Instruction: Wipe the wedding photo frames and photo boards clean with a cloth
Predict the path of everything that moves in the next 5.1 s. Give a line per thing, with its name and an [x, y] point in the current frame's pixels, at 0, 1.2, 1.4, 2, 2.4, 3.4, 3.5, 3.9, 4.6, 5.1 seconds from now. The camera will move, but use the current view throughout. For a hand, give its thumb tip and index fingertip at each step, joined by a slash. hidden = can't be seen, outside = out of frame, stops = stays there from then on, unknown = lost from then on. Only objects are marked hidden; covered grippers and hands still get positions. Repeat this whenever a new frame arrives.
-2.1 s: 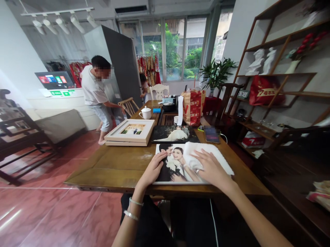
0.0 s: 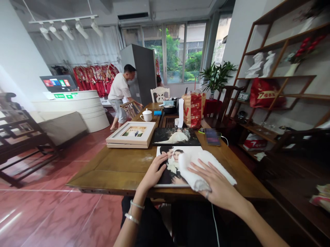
white cloth: [203, 169] [199, 152] [197, 157] [188, 163] [197, 183] [192, 149] [191, 153] [193, 186] [191, 169] [197, 152]
right hand: [202, 188]/[187, 168] [192, 165]/[186, 149] [191, 174]/[182, 159] [178, 181]/[171, 163] [200, 207]/[178, 184] [185, 160]/[181, 149] [186, 166]/[178, 153] [202, 211]/[176, 188] [197, 190]/[176, 169] [193, 166]/[183, 152]

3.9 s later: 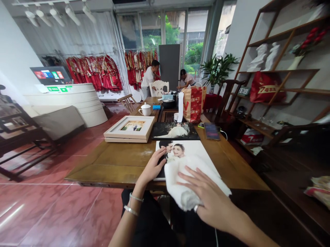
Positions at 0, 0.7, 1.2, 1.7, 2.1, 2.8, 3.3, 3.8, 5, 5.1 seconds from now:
white cloth: [193, 179] [191, 163] [197, 146] [194, 179] [197, 160] [207, 155] [167, 141] [201, 152] [205, 159] [204, 152]
left hand: [165, 159]/[169, 151] [165, 159]/[169, 151] [165, 159]/[169, 150] [165, 159]/[169, 151] [164, 157]/[169, 151] [171, 166]/[169, 150] [171, 166]/[170, 152] [170, 166]/[169, 150] [170, 165]/[170, 151] [167, 161]/[170, 151]
right hand: [201, 203]/[175, 181] [197, 183]/[176, 163] [193, 160]/[183, 147] [203, 201]/[176, 178] [188, 175]/[181, 160] [201, 164]/[193, 150] [166, 149]/[160, 143] [200, 168]/[188, 153] [205, 173]/[190, 158] [197, 162]/[192, 151]

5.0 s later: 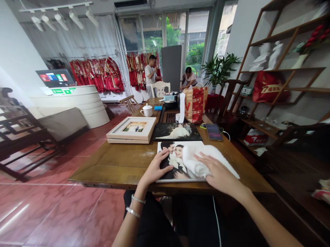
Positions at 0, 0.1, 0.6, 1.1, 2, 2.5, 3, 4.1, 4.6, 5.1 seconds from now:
white cloth: [207, 161] [206, 153] [197, 179] [203, 145] [185, 168] [189, 144] [186, 141] [195, 148] [205, 175] [198, 147]
left hand: [172, 166]/[172, 152] [169, 162]/[172, 152] [165, 159]/[171, 153] [164, 159]/[171, 152] [163, 157]/[166, 146] [166, 159]/[171, 152] [166, 159]/[172, 153] [165, 157]/[168, 150] [166, 159]/[171, 152] [166, 159]/[171, 152]
right hand: [208, 175]/[193, 159] [199, 163]/[194, 152] [201, 200]/[181, 180] [197, 154]/[189, 143] [189, 186]/[167, 172] [184, 153]/[178, 146] [182, 148]/[176, 145] [188, 158]/[181, 149] [211, 189]/[189, 171] [195, 159]/[186, 148]

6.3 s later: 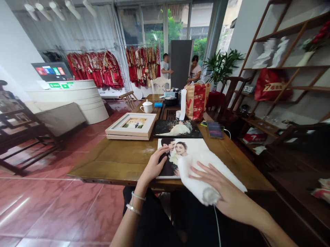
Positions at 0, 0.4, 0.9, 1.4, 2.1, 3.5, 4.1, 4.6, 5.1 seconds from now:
white cloth: [207, 176] [198, 146] [196, 174] [188, 155] [185, 140] [205, 143] [205, 168] [192, 153] [201, 146]
right hand: [211, 193]/[189, 174] [193, 157]/[185, 144] [202, 195]/[174, 176] [188, 171]/[176, 157] [183, 148]/[177, 143] [199, 152]/[191, 140] [209, 185]/[186, 165] [186, 167]/[176, 151] [193, 155]/[188, 143]

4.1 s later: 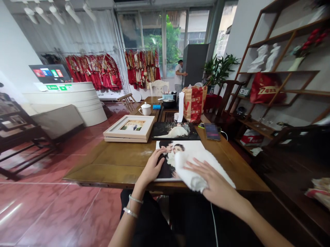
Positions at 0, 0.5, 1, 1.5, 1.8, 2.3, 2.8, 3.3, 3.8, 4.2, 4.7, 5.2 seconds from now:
white cloth: [201, 169] [189, 155] [198, 148] [200, 160] [203, 170] [190, 140] [194, 172] [187, 152] [202, 171] [177, 141] [193, 143] [189, 178]
left hand: [164, 157]/[169, 151] [163, 156]/[168, 150] [162, 157]/[168, 150] [161, 158]/[168, 150] [161, 158]/[168, 150] [162, 158]/[168, 150] [161, 158]/[168, 150] [162, 155]/[167, 149] [169, 161]/[172, 152] [169, 162]/[172, 154] [168, 159]/[170, 151] [166, 157]/[171, 150]
right hand: [206, 187]/[183, 167] [183, 169]/[173, 154] [190, 158]/[186, 146] [197, 176]/[185, 158] [198, 184]/[186, 165] [180, 148]/[177, 141] [195, 188]/[177, 169] [178, 164]/[172, 150] [198, 183]/[184, 166] [167, 146]/[169, 143] [180, 146]/[180, 143] [190, 197]/[172, 177]

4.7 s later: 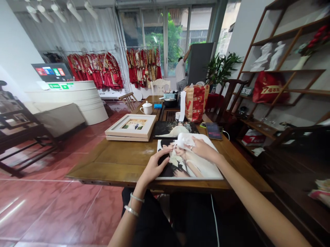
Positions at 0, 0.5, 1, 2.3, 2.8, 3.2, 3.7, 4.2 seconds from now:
white cloth: [195, 143] [192, 177] [201, 142] [196, 159] [196, 146] [195, 143] [197, 168] [188, 146]
right hand: [182, 146]/[182, 143] [192, 197]/[174, 176] [192, 148]/[191, 136] [193, 174]/[183, 158] [191, 151]/[188, 144] [188, 148]/[186, 142] [193, 184]/[182, 167] [182, 159]/[173, 148]

